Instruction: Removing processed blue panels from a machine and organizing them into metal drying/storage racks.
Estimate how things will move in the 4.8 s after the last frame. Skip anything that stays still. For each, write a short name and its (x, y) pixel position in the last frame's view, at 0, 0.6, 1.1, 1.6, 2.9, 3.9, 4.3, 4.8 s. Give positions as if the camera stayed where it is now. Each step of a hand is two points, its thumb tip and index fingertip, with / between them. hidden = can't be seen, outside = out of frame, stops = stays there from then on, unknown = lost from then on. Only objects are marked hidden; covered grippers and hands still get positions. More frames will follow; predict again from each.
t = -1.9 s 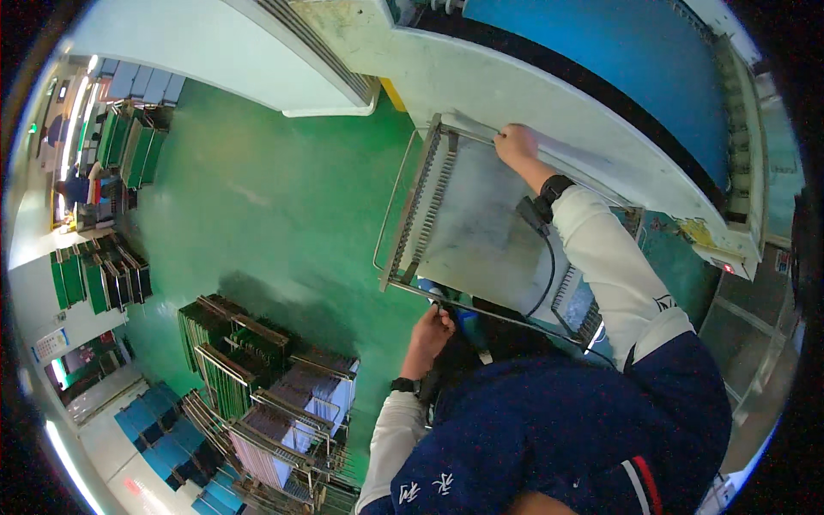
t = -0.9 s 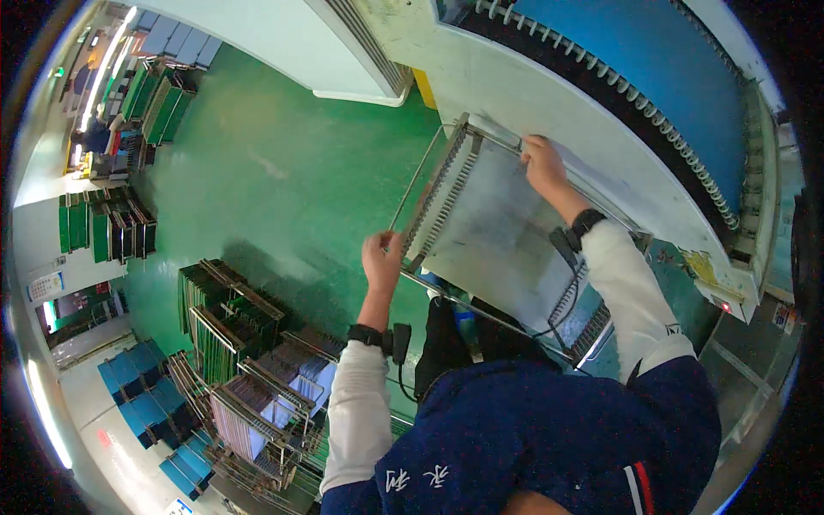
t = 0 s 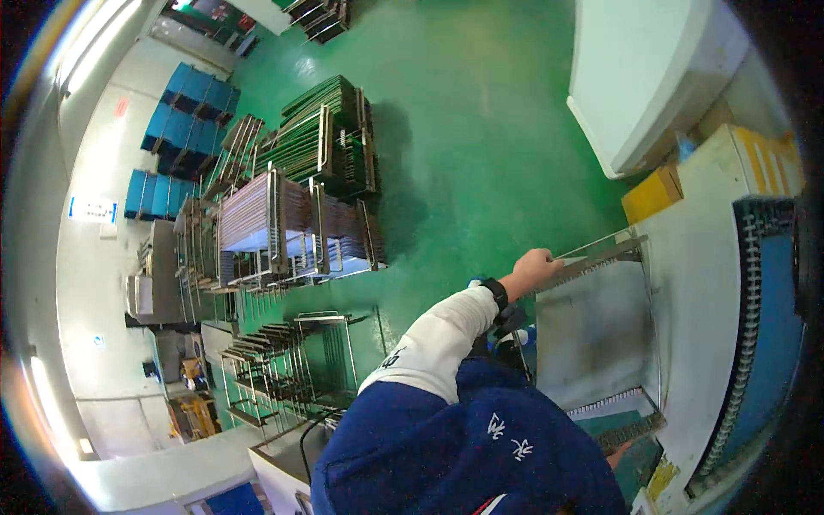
slotted metal panel rack: (595, 337) (530, 275) (381, 252) (277, 349) (217, 385) (221, 392) (231, 391) (241, 388)
left hand: (561, 264)/(547, 268) (432, 233)/(431, 246) (318, 326)/(333, 338) (296, 433)/(309, 432) (235, 439)/(240, 437) (230, 431)/(235, 430) (242, 430)/(245, 431) (253, 426)/(256, 428)
right hand: (622, 424)/(623, 430) (646, 302)/(661, 296) (518, 163)/(513, 146) (272, 236)/(286, 246) (202, 327)/(209, 330) (206, 350)/(211, 353) (214, 352)/(219, 355) (241, 359)/(237, 345)

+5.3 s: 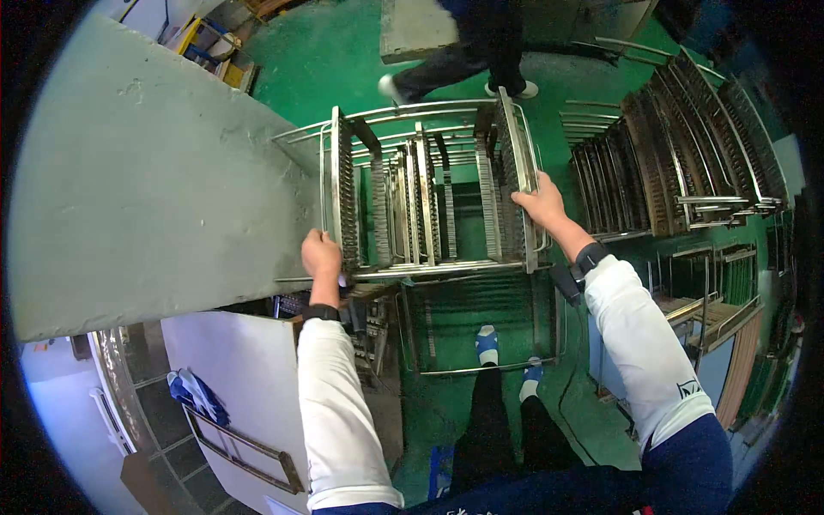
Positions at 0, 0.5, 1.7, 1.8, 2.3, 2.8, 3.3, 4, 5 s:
slotted metal panel rack: (480, 324) (480, 324) (468, 319) (469, 317) (462, 320) (480, 314) (490, 323) (534, 366) (486, 226)
left hand: (326, 233)/(323, 236) (384, 280)/(381, 280) (448, 375)/(451, 379) (453, 373)/(454, 378) (449, 378)/(455, 384) (417, 351)/(400, 352) (426, 345)/(423, 353) (444, 411)/(440, 421) (309, 279)/(313, 300)
right hand: (513, 196)/(535, 173) (576, 223)/(574, 229) (450, 284)/(455, 282) (444, 281)/(447, 278) (437, 276)/(439, 272) (531, 290)/(532, 281) (559, 315)/(567, 318) (621, 358)/(631, 362) (613, 209)/(630, 220)

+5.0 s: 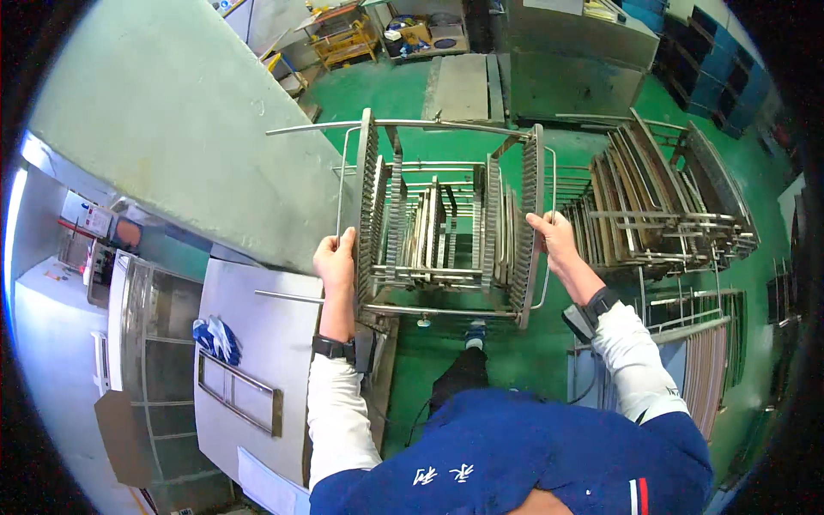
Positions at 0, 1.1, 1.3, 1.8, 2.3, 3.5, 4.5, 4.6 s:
slotted metal panel rack: (448, 219) (435, 195) (433, 199) (436, 203) (436, 193) (477, 209) (478, 171) (475, 170)
left hand: (351, 230)/(349, 244) (365, 199)/(362, 213) (364, 201)/(361, 215) (370, 208)/(368, 221) (365, 203)/(366, 213) (409, 217)/(410, 229) (399, 167)/(396, 179) (397, 159)/(393, 171)
right hand: (531, 217)/(547, 226) (493, 185)/(506, 190) (491, 185)/(503, 190) (492, 190)/(503, 196) (498, 176)/(511, 184) (529, 200)/(542, 205) (549, 201)/(557, 210) (546, 204)/(552, 211)

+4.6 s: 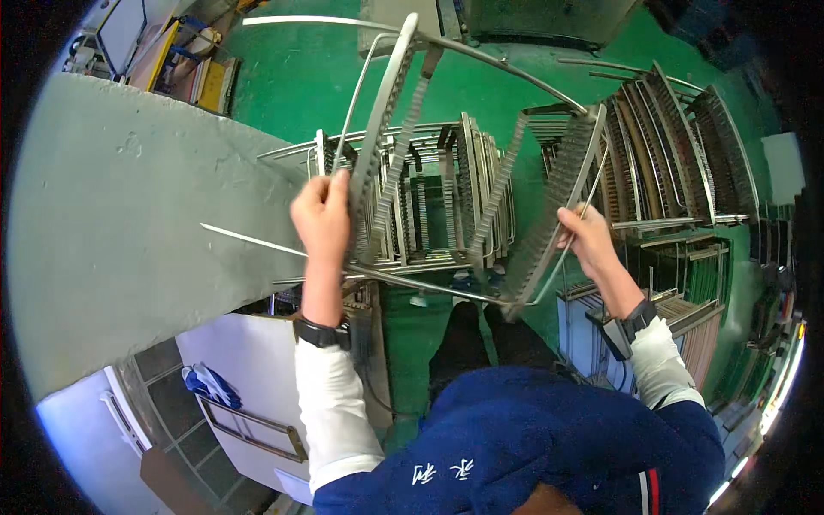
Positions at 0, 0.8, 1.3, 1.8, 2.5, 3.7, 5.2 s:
slotted metal panel rack: (463, 174) (404, 214) (392, 228) (385, 231) (375, 220) (400, 199) (404, 202)
left hand: (343, 178)/(339, 193) (370, 174)/(348, 181) (373, 217)/(362, 211) (410, 300)/(418, 297) (283, 205)/(297, 224) (315, 167)/(314, 180) (323, 193)/(307, 191)
right hand: (560, 211)/(566, 217) (434, 282)/(432, 286) (430, 200)/(426, 171) (420, 198)/(427, 168) (450, 161)/(457, 182) (486, 177)/(485, 195) (490, 193)/(494, 196)

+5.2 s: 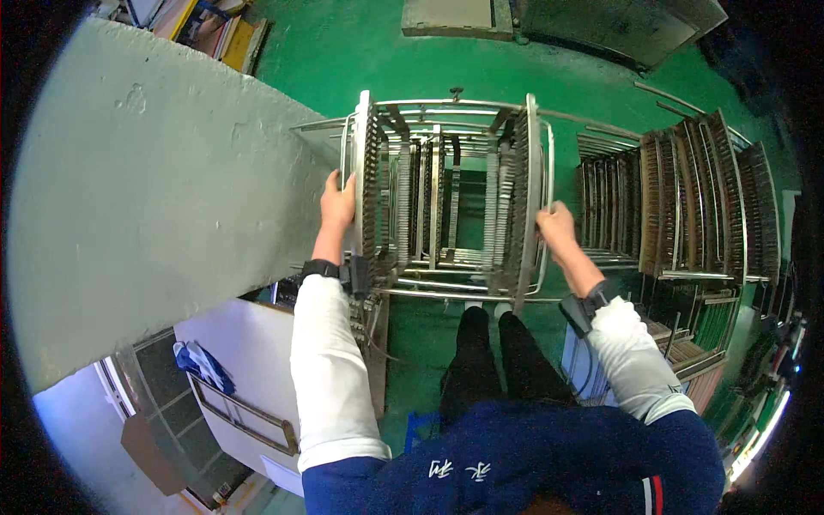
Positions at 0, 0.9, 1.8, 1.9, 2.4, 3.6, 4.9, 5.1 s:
left hand: (355, 176)/(336, 170) (351, 194)/(343, 183) (347, 198)/(344, 188) (342, 199)/(341, 188) (336, 191)/(332, 188) (365, 202)/(333, 172) (464, 295)/(459, 277) (461, 284)/(452, 276)
right hand: (540, 207)/(542, 211) (547, 210)/(554, 215) (556, 219)/(559, 216) (555, 216)/(558, 215) (539, 213)/(554, 215) (545, 228)/(549, 214) (565, 394)/(563, 398) (552, 410)/(550, 414)

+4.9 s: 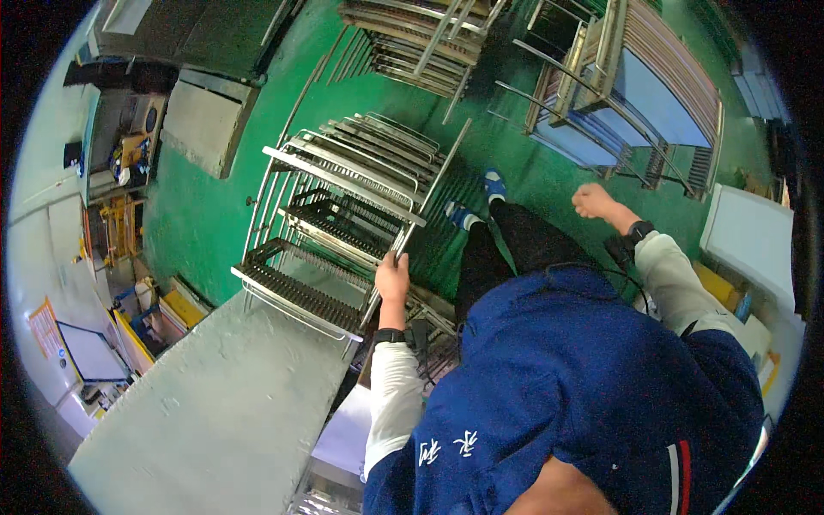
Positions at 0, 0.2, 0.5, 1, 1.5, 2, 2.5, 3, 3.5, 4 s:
left hand: (409, 257)/(396, 252) (403, 253)/(395, 256) (400, 251)/(391, 251) (465, 234)/(460, 234) (560, 196)/(554, 197) (598, 199)/(590, 199) (660, 224)/(651, 221) (668, 190)/(661, 196) (696, 171)/(692, 176) (715, 150)/(712, 155)
right hand: (572, 199)/(576, 202) (588, 217)/(591, 221) (598, 220)/(599, 223) (647, 255)/(645, 259) (643, 275)/(640, 277) (655, 291)/(652, 292) (689, 285)/(687, 286) (724, 239)/(722, 240) (733, 188)/(732, 189) (740, 129)/(739, 130)

